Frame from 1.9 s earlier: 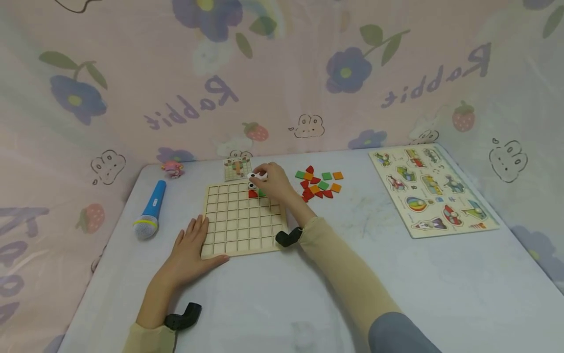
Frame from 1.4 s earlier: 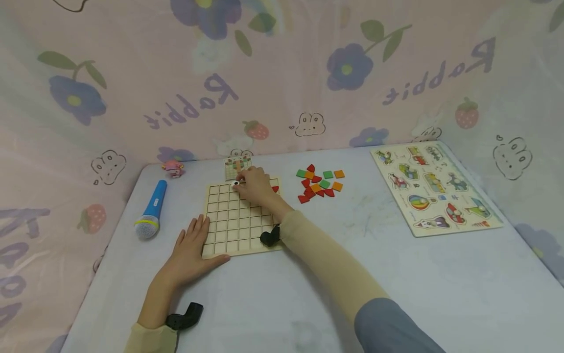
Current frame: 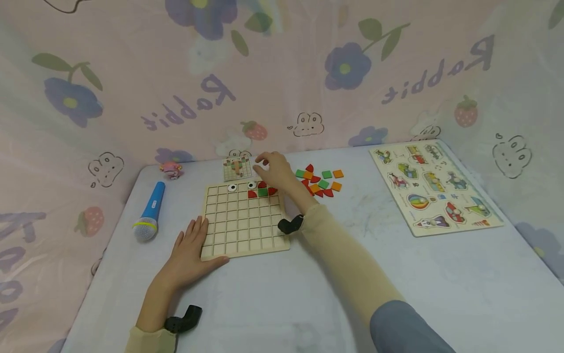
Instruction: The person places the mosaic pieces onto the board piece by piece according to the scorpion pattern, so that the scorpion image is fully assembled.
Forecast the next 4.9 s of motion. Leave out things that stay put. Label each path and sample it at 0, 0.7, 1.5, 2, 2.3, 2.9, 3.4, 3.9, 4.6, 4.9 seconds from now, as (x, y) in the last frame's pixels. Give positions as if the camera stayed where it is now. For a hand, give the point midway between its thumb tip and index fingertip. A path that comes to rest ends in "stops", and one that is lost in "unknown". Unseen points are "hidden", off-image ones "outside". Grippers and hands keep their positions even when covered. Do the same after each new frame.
red quarter-circle tile: (316, 179) (316, 179) (316, 178) (316, 177) (316, 177) (316, 175) (315, 174) (311, 168) (260, 179) (242, 186)
right hand: (257, 164) (321, 160) (319, 178) (318, 177) (320, 173) (320, 175) (321, 175) (317, 168) (263, 180) (244, 186)

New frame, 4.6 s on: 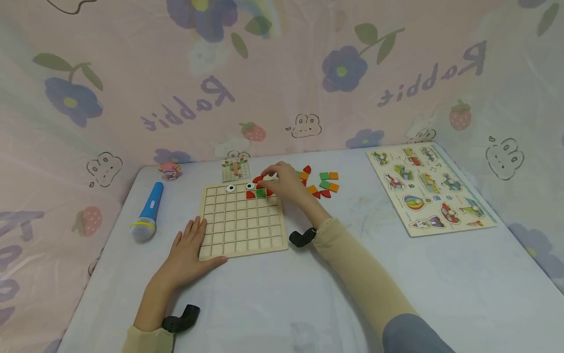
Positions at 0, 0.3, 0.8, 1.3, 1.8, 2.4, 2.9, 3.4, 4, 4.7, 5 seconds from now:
red quarter-circle tile: (258, 179) (240, 186) (232, 196) stops
right hand: (261, 180) (242, 186) (233, 195) (233, 195) (233, 196) (255, 179) (330, 165) (332, 170) (321, 163) (313, 167) (316, 169)

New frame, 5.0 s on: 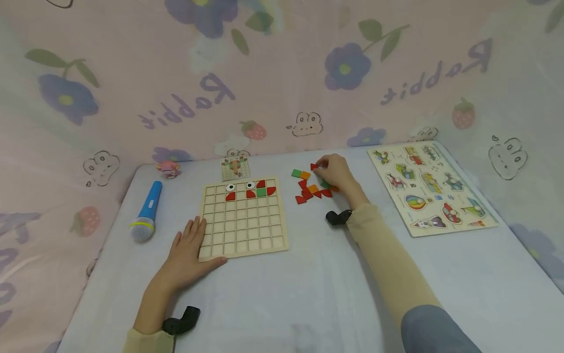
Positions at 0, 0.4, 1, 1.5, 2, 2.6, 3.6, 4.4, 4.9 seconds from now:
red quarter-circle tile: (314, 167) (314, 165) (290, 167) (237, 179) (222, 187) stops
right hand: (317, 168) (316, 167) (291, 168) (237, 181) (221, 189) (219, 188) (260, 173) (302, 174) (303, 174)

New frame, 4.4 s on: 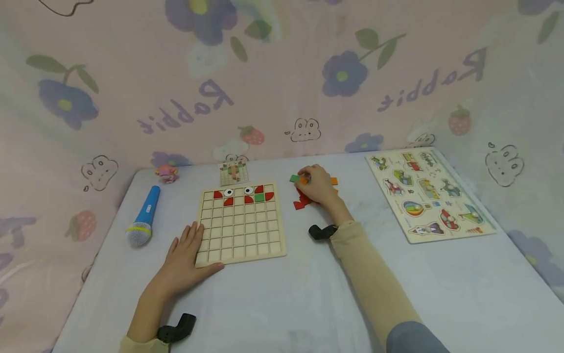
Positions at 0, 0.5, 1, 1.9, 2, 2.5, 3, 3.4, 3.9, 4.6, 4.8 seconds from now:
green square tile: (294, 178) (294, 178) (295, 178) (277, 172) (272, 176) (227, 189) (219, 201) stops
right hand: (300, 179) (301, 179) (300, 179) (282, 175) (275, 177) (231, 191) (222, 201) (221, 201) (219, 201) (229, 190) (253, 182)

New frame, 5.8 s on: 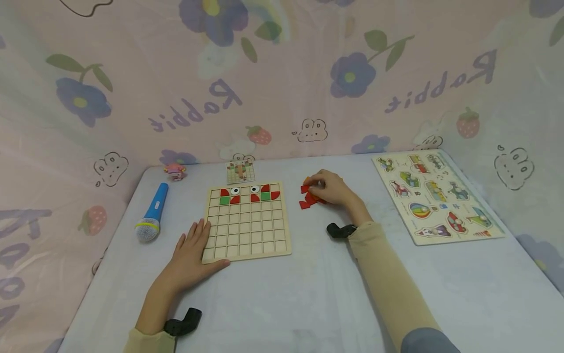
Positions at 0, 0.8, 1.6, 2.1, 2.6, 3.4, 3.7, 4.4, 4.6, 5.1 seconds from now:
red quarter-circle tile: (305, 188) (303, 188) (301, 188) (301, 190) (302, 188) (273, 189) (238, 188) (215, 200) stops
right hand: (310, 188) (306, 189) (306, 189) (306, 189) (307, 189) (276, 190) (242, 192) (216, 200) stops

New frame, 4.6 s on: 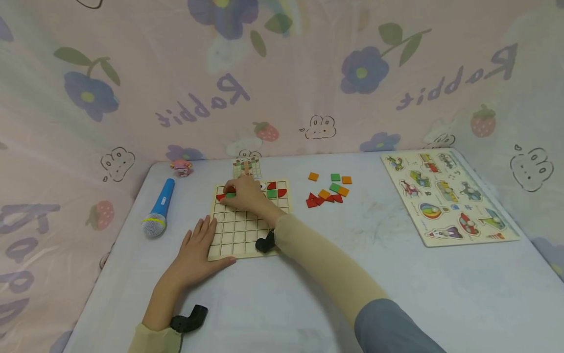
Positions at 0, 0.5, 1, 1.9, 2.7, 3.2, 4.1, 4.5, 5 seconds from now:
right hand: (222, 197) (223, 197) (227, 192) (332, 174) (328, 190) (336, 185) stops

